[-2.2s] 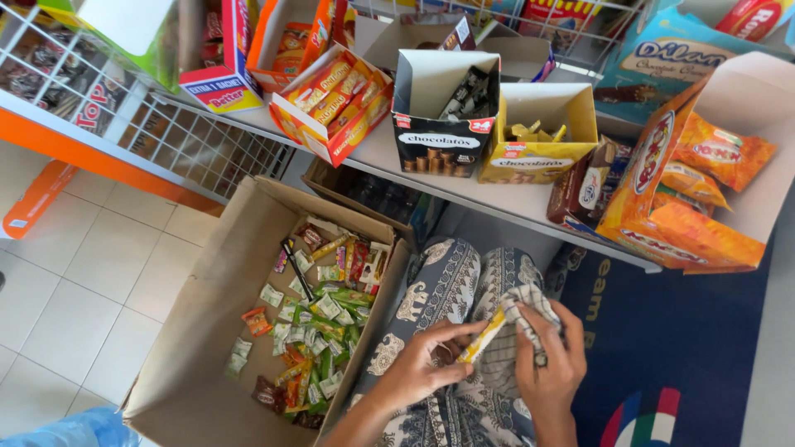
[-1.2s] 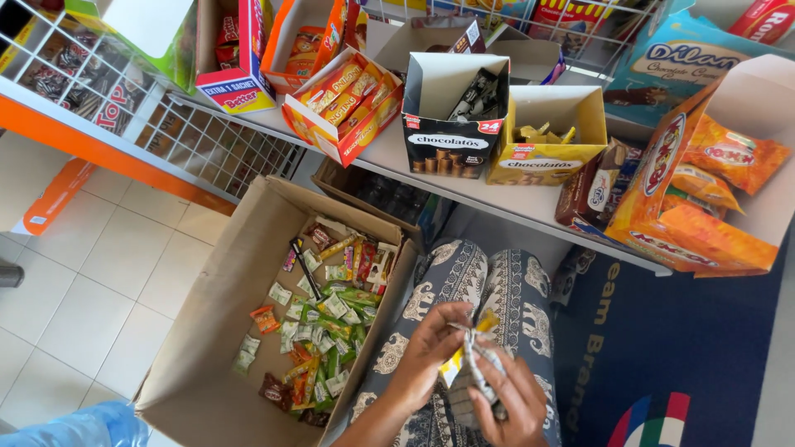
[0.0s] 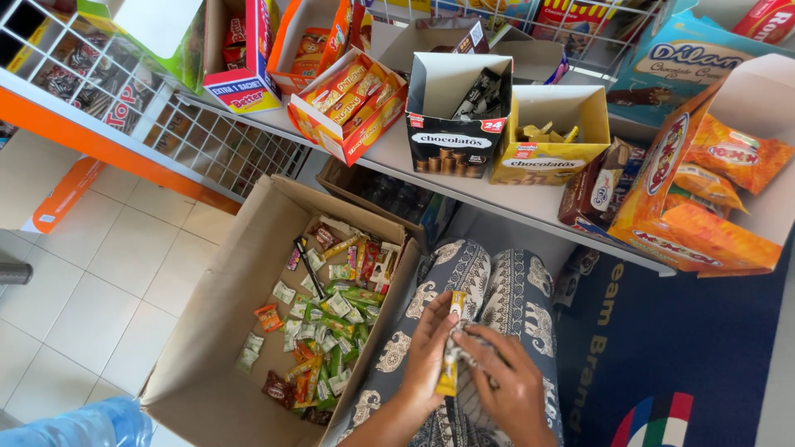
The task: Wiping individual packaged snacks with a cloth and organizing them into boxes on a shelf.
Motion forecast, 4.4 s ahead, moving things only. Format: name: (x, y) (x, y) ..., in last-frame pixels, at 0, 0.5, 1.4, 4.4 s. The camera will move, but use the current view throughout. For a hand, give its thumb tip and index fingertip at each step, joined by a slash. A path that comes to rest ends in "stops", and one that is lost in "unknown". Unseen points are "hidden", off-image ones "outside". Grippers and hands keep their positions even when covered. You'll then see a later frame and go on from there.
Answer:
grey checked cloth: (472, 366) (473, 362) (490, 386) (532, 356)
yellow Chocolatos wafer stick: (452, 345) (448, 354) (444, 322) (567, 111)
left hand: (450, 314)/(451, 296) (442, 311)/(467, 304) (404, 296)/(413, 280) (338, 265)/(340, 258)
right hand: (473, 365)/(458, 337) (471, 354)/(456, 326) (469, 371)/(477, 346) (536, 371)/(535, 353)

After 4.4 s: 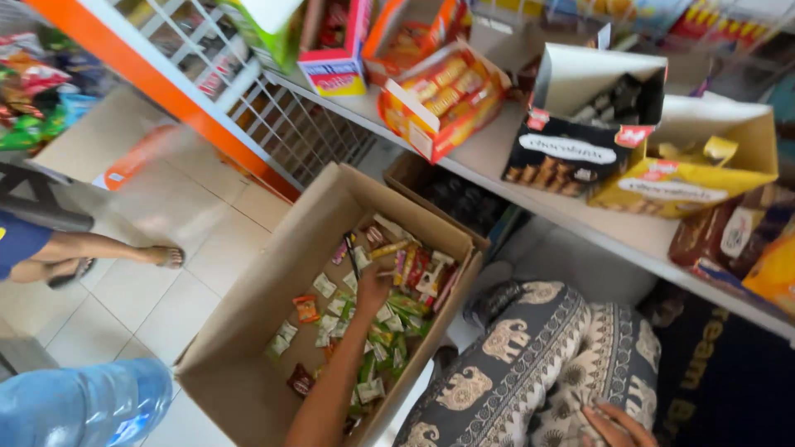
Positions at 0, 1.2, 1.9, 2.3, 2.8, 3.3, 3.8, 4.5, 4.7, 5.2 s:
grey checked cloth: (586, 416) (521, 413) (521, 429) (519, 431) (543, 417) (573, 419) (563, 413) (562, 417) (516, 424) (519, 446)
yellow Chocolatos wafer stick: (401, 264) (447, 327) (540, 374) (537, 373) (528, 385) (536, 400) (533, 398) (533, 389) (512, 373) (531, 362)
left hand: (389, 276)/(391, 269) (441, 331)/(446, 315) (523, 379)/(537, 369) (523, 386)/(536, 366) (516, 383)/(529, 375) (531, 398)/(541, 391) (520, 391)/(529, 383) (521, 392)/(530, 391) (499, 376)/(515, 377) (533, 352)/(535, 345)
right hand: (589, 434)/(590, 414) (521, 433)/(519, 400) outside/(515, 420) (527, 444)/(525, 415) (546, 418)/(545, 392) (579, 399)/(580, 374) (554, 415)/(548, 390) (567, 405)/(574, 383) (515, 434)/(514, 407) outside/(513, 426)

